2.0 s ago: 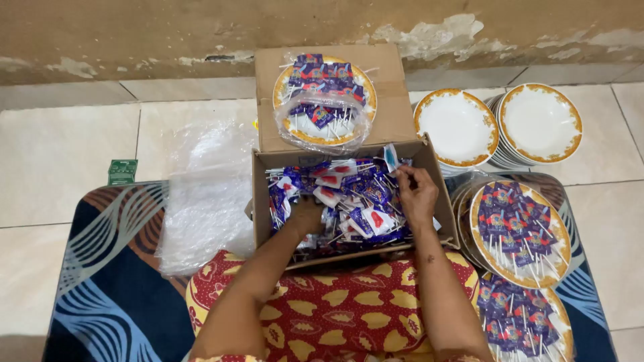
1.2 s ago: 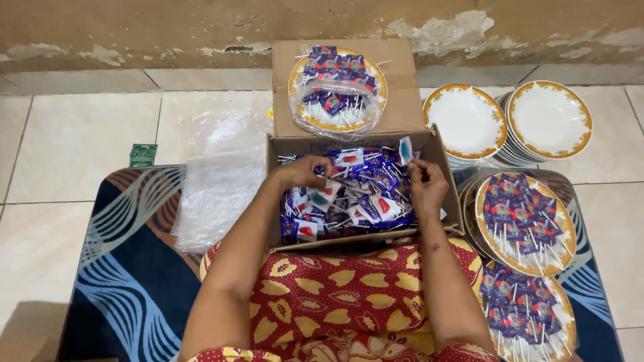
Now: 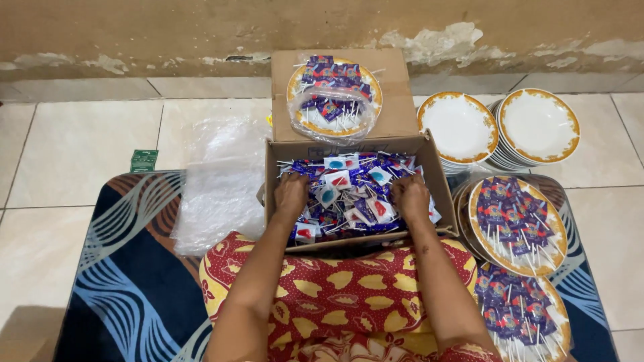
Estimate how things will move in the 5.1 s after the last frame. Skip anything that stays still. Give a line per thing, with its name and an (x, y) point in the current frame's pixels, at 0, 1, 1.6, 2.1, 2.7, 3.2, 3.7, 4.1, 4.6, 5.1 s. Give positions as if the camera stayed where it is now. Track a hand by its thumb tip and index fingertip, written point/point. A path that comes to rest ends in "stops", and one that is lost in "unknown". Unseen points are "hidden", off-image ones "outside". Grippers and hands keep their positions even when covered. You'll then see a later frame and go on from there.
clear plastic bag: (333, 104) (333, 104) (333, 104) (333, 104) (333, 104) (333, 104) (333, 104) (341, 102) (338, 117) (336, 122)
left hand: (307, 186)/(308, 183) (319, 130)/(320, 123) (313, 186)/(317, 184) (325, 199)/(327, 195) (308, 187)/(305, 186) (310, 143)/(315, 141) (331, 116)/(332, 113) (309, 120)/(310, 113) (301, 149)/(297, 133) (294, 163)/(296, 149)
right hand: (394, 188)/(394, 185) (358, 126)/(359, 121) (354, 169)/(350, 164) (336, 165)/(340, 163) (389, 193)/(390, 189) (369, 152)/(372, 152) (354, 113)/(358, 115) (375, 121)/(368, 111) (378, 161)/(378, 145) (382, 168)/(377, 152)

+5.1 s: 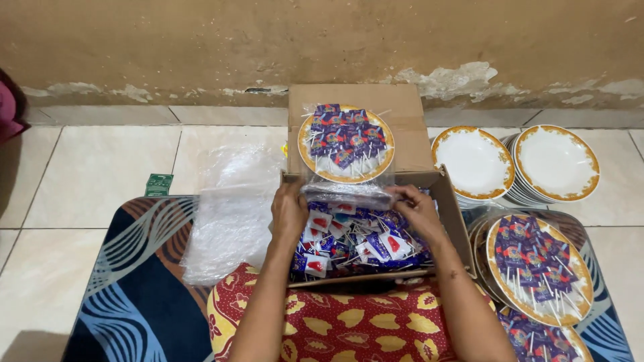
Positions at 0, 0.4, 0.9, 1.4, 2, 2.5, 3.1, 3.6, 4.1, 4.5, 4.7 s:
clear plastic bag: (346, 162) (348, 165) (349, 169) (347, 175) (347, 177) (345, 180) (346, 182) (346, 185) (346, 185) (348, 193) (346, 192)
left hand: (302, 199)/(305, 185) (299, 202)/(299, 202) (300, 210)/(302, 207) (301, 227)/(302, 218) (296, 232)/(297, 223) (288, 235)/(289, 233) (291, 239)/(290, 238) (297, 239)/(296, 232) (291, 245)/(286, 247) (288, 255)/(287, 254) (287, 254)/(290, 254)
right hand: (392, 208)/(387, 191) (398, 203)/(398, 202) (404, 207)/(401, 204) (403, 218)/(399, 214) (401, 216)/(402, 212) (391, 223)/(389, 213) (395, 229)/(412, 206) (396, 236)/(394, 224) (400, 246)/(401, 235) (403, 251)/(397, 246) (409, 253)/(400, 247)

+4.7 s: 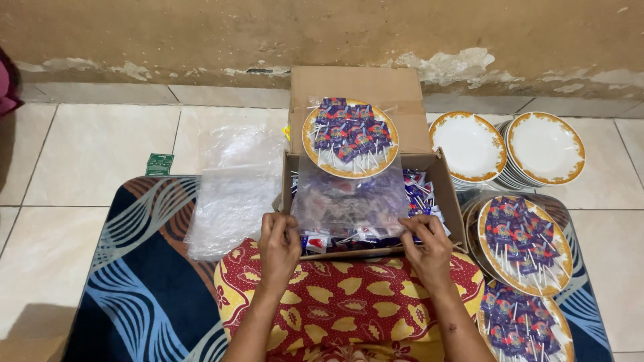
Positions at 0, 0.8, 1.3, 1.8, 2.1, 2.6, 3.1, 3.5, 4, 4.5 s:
gold-rimmed plate of lollipops: (350, 139) (350, 137) (362, 147) (378, 172) (381, 183) (380, 187) (385, 191) (383, 200) (389, 200) (400, 198)
clear plastic bag: (349, 170) (349, 154) (359, 148) (373, 162) (376, 173) (376, 179) (381, 183) (379, 193) (384, 195) (393, 195)
left hand: (292, 228)/(295, 228) (323, 150)/(306, 154) (334, 173)/(315, 166) (330, 180)/(334, 164) (332, 189)/(339, 174) (322, 186)/(339, 171) (330, 194)/(332, 178) (331, 166)/(339, 155) (326, 166)/(354, 171) (338, 155)/(364, 162)
right hand: (407, 229)/(399, 222) (380, 162)/(377, 168) (394, 171)/(397, 165) (414, 200)/(409, 170) (420, 208)/(412, 180) (422, 212)/(409, 185) (432, 215)/(417, 186) (438, 221)/(418, 193) (451, 224)/(422, 193) (470, 157)/(453, 131)

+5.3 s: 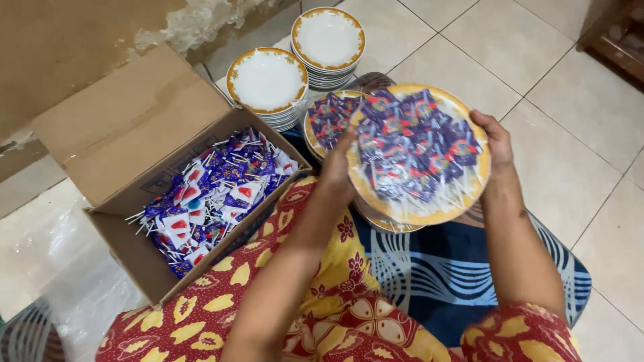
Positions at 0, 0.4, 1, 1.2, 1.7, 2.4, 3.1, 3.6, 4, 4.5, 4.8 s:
gold-rimmed plate of lollipops: (419, 155) (419, 204) (406, 201) (422, 174) stops
clear plastic bag: (419, 155) (419, 204) (406, 201) (422, 174) stops
empty white gold-rimmed plate: (267, 80) (267, 80) (267, 80) (267, 80) (272, 81) (278, 71) (165, 130) (156, 121) (157, 121) (145, 125) (145, 125)
clear plastic bag: hidden hidden hidden hidden hidden hidden (96, 276) (96, 276) (108, 271) (59, 154) (149, 144)
left hand: (351, 131)/(368, 135) (367, 182)/(379, 182) (368, 184)/(356, 182) (370, 182)/(350, 158) (247, 89)/(238, 72) (245, 84)/(237, 65) (132, 162)/(113, 151) (102, 230)/(84, 227) (121, 264)/(124, 262) (108, 154)/(101, 149) (156, 156)/(138, 144)
right hand: (474, 115)/(447, 118) (453, 174)/(438, 180) (428, 166)/(430, 159) (443, 152)/(446, 150) (326, 79)/(319, 72) (309, 78)/(320, 69) (203, 117)/(210, 103) (202, 107)/(214, 97) (207, 108)/(217, 99) (180, 127)/(187, 126) (231, 155)/(226, 136)

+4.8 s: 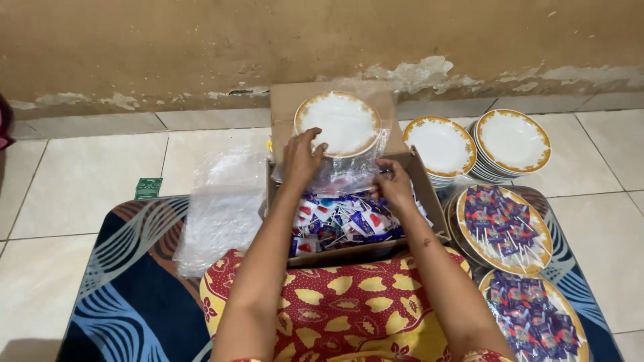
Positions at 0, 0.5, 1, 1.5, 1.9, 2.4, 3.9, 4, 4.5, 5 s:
empty white gold-rimmed plate: (338, 124) (338, 124) (338, 124) (338, 124) (338, 124) (338, 124) (381, 155) (403, 178) (356, 211) (356, 182)
clear plastic bag: (342, 139) (345, 141) (342, 140) (340, 141) (340, 140) (333, 133) (307, 115) (311, 114) (335, 122) (335, 127)
left hand: (325, 147)/(321, 132) (314, 207)/(304, 177) (305, 186)/(304, 184) (301, 183)/(300, 177) (285, 161)/(290, 156) (285, 175)/(283, 165) (271, 154)/(270, 136) (274, 155)/(274, 137) (299, 167)/(303, 149) (309, 182)/(304, 177)
right hand: (375, 180)/(379, 163) (392, 203)/(393, 171) (386, 191)/(388, 181) (391, 176)/(389, 167) (392, 154)/(389, 160) (387, 168)/(393, 160) (414, 164)/(430, 153) (443, 179)/(452, 166) (387, 183)/(393, 151) (395, 181)/(409, 168)

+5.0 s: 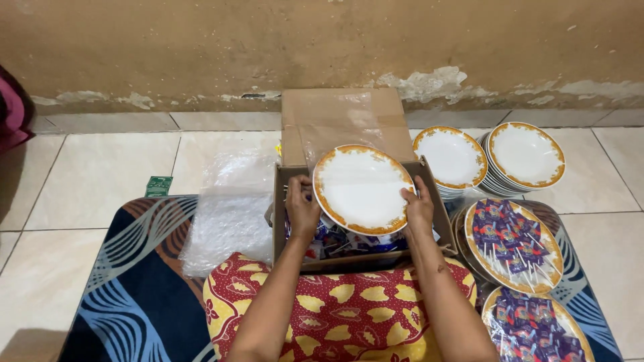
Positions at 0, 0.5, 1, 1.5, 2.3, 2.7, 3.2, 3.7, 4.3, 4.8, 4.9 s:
empty white gold-rimmed plate: (363, 190) (360, 153) (341, 135) (342, 124) (331, 129) stops
clear plastic bag: (344, 136) (356, 144) (339, 137) (344, 140) (339, 142) (344, 146) (331, 141) (331, 135) stops
left hand: (316, 188)/(311, 184) (324, 189)/(326, 180) (315, 185)/(318, 180) (303, 187)/(307, 183) (302, 148)/(309, 149) (301, 154)/(305, 156) (306, 165)/(292, 146) (302, 144)/(313, 117) (294, 187)/(301, 181) (325, 211)/(337, 210) (317, 219)/(328, 217)
right hand: (402, 190)/(417, 177) (376, 173)/(382, 171) (332, 171)/(331, 168) (324, 160)/(333, 149) (380, 156)/(379, 150) (386, 151)/(381, 144) (363, 154)/(374, 133) (355, 153)/(357, 123) (398, 170)/(389, 165) (371, 204)/(372, 191) (372, 206)/(367, 194)

